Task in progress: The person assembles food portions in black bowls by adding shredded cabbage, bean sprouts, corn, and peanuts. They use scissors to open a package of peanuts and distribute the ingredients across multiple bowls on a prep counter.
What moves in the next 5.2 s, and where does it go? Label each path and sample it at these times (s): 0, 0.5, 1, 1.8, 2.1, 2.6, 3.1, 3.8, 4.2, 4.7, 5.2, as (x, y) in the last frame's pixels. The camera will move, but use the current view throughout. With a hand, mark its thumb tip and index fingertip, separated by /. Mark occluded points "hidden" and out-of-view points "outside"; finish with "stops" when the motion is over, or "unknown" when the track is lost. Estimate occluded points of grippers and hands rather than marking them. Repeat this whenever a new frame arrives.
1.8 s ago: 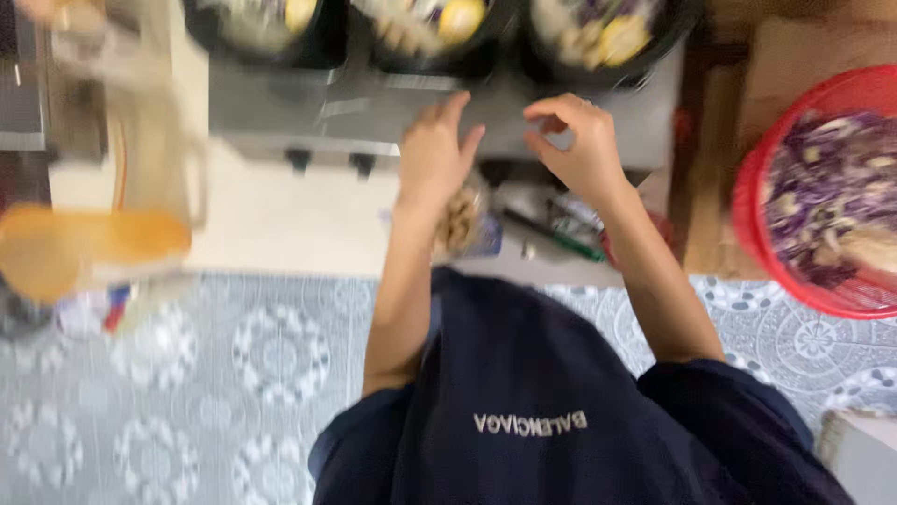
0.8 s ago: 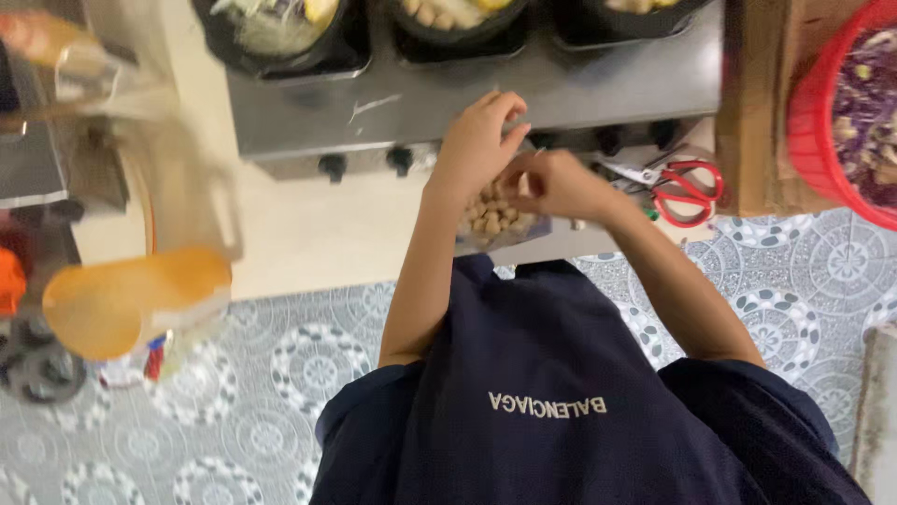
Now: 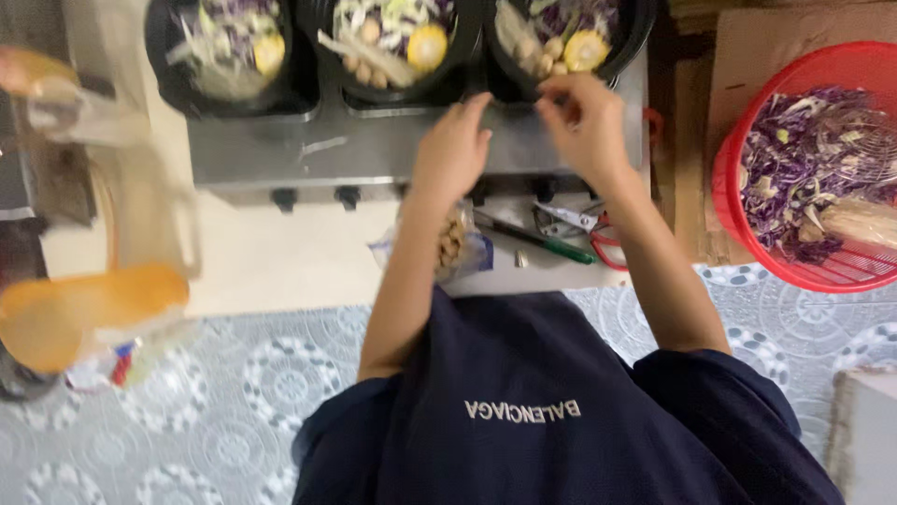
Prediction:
clear plastic bag of beige food balls: (448, 244) (435, 229) (435, 218) (463, 235) (435, 238) (435, 238) (435, 238) (451, 238) stops
left hand: (489, 133)/(483, 91) (413, 203)/(402, 193) (405, 184)/(392, 183) (392, 189)/(386, 181) (380, 171)/(378, 165) (257, 135)/(238, 115) (341, 163)/(335, 148) (421, 212)/(412, 201) (375, 181)/(363, 172) (271, 128)/(236, 96) (365, 169)/(356, 153)
right hand: (540, 105)/(544, 88) (437, 229)/(434, 205) (457, 209)/(446, 188) (473, 223)/(472, 208) (430, 217)/(428, 203) (262, 50)/(262, 31) (392, 141)/(393, 133) (456, 216)/(466, 198) (426, 221)/(426, 202) (265, 59)/(261, 36) (408, 150)/(409, 140)

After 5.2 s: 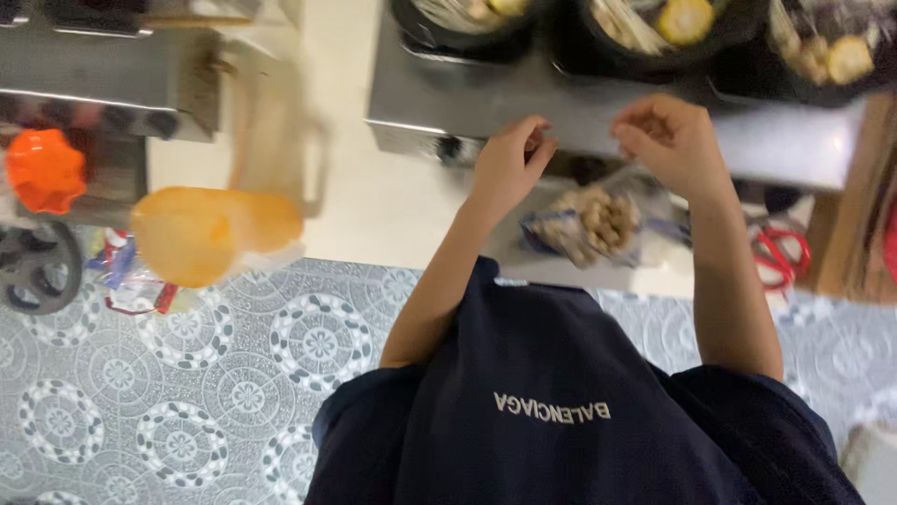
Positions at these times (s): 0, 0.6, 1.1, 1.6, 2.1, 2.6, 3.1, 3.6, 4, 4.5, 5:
clear plastic bag of beige food balls: (589, 223) (587, 227) (586, 219) (586, 219) (586, 219) (589, 237) (585, 222) (585, 222) (585, 222) (600, 238) (585, 231)
beige food ball: hidden hidden (568, 153) outside hidden hidden hidden hidden hidden hidden hidden
beige food ball: hidden hidden hidden hidden hidden hidden (592, 192) outside stops
left hand: (560, 142)/(548, 123) (586, 206)/(582, 186) (520, 120)/(512, 91) (436, 74)/(433, 50) (538, 122)/(536, 102) (603, 214)/(595, 184) (583, 160)/(563, 132) (461, 75)/(419, 36) (497, 97)/(476, 71) (605, 226)/(588, 197) (600, 197)/(595, 178)
right hand: (619, 130)/(618, 120) (573, 224)/(587, 220) (573, 162)/(571, 146) outside (599, 129)/(599, 116) (595, 231)/(603, 225) (599, 216)/(595, 196) (473, 2)/outside (561, 21)/(555, 7) (603, 231)/(602, 216) (566, 211)/(569, 188)

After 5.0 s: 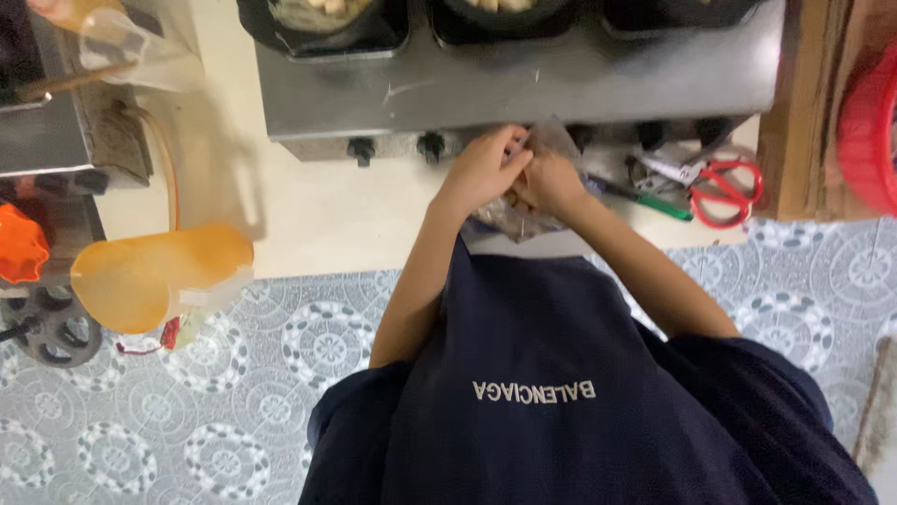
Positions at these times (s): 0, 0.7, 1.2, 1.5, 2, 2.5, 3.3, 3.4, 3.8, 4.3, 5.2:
left hand: (528, 155)/(522, 136) outside outside outside (519, 150)/(499, 136) (524, 142)/(514, 131) outside outside outside (533, 77)/(511, 64) (528, 52)/(512, 40)
right hand: (508, 176)/(508, 151) outside outside outside (555, 189)/(537, 185) (514, 165)/(526, 154) outside outside outside (575, 132)/(566, 121) (541, 156)/(537, 141)

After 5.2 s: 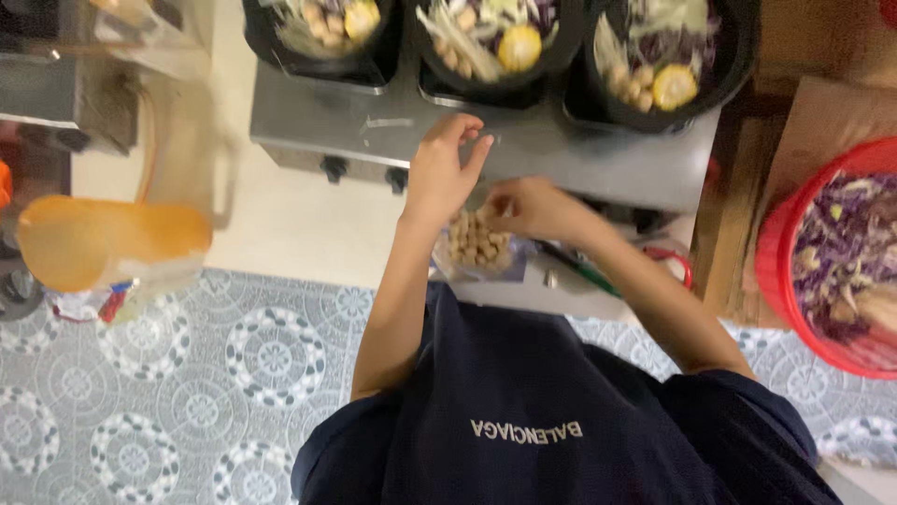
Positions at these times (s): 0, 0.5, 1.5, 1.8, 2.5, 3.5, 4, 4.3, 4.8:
clear plastic bag of beige food balls: (478, 241) (478, 241) (478, 241) (490, 220) (480, 229) (480, 229) (480, 229) (479, 216) (476, 225)
beige food ball: (486, 213) outside hidden hidden hidden outside stops
beige food ball: hidden hidden hidden hidden (518, 172) outside stops
left hand: (487, 139)/(476, 126) outside (486, 176)/(468, 159) (474, 208)/(455, 188) (497, 138)/(487, 117) outside (461, 194)/(430, 168) (443, 224)/(431, 194) (450, 190)/(435, 167)
right hand: (491, 226)/(492, 212) outside (510, 221)/(505, 207) (453, 233)/(455, 225) (520, 182)/(524, 159) (541, 0)/outside (490, 227)/(484, 220) (448, 210)/(455, 183) (453, 226)/(458, 202)

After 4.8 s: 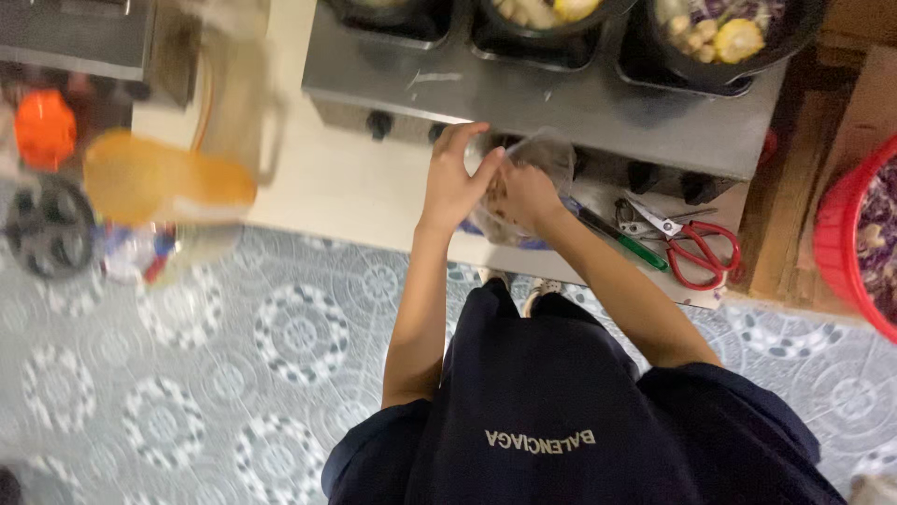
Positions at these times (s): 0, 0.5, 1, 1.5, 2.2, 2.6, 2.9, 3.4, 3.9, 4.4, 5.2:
clear plastic bag of beige food balls: (519, 189) (538, 169) (538, 169) (538, 169) (525, 186) (517, 197) (523, 209) (517, 179) (517, 179) (517, 179) (522, 191)
beige food ball: hidden (699, 37) outside hidden hidden hidden hidden hidden outside hidden hidden
left hand: (496, 150)/(481, 126) (664, 46)/(663, 23) outside (658, 1)/outside (502, 167)/(501, 155) (507, 164)/(509, 152) (554, 142)/(540, 119) (666, 24)/(664, 2) outside outside (497, 175)/(491, 168)
right hand: (492, 196)/(499, 172) (699, 40)/(712, 21) outside (699, 28)/(701, 13) (506, 186)/(509, 170) (494, 185)/(497, 163) (501, 201)/(498, 185) (735, 5)/outside outside outside (498, 215)/(505, 193)

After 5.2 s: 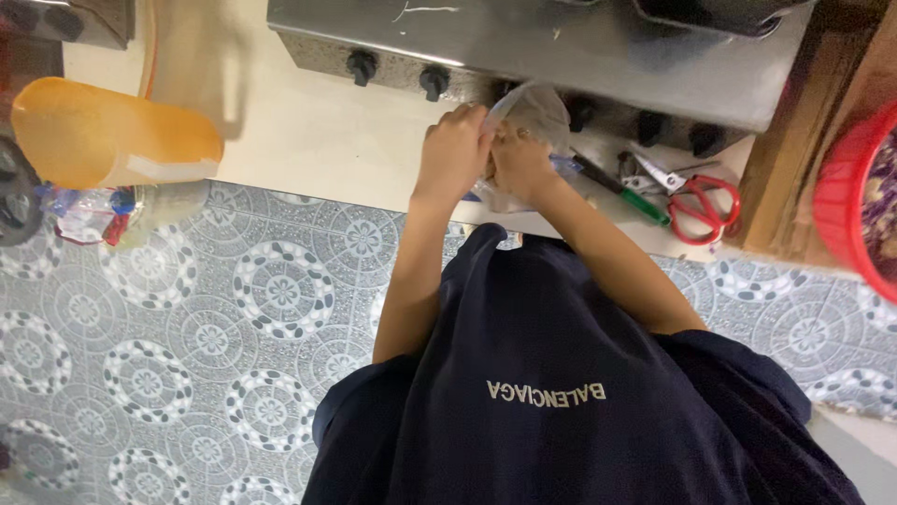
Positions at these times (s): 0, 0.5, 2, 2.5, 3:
left hand: (490, 129)/(484, 122) (488, 129)/(483, 126) outside outside (465, 124)/(461, 119)
right hand: (489, 172)/(495, 147) (491, 162)/(491, 143) outside outside (561, 144)/(557, 138)

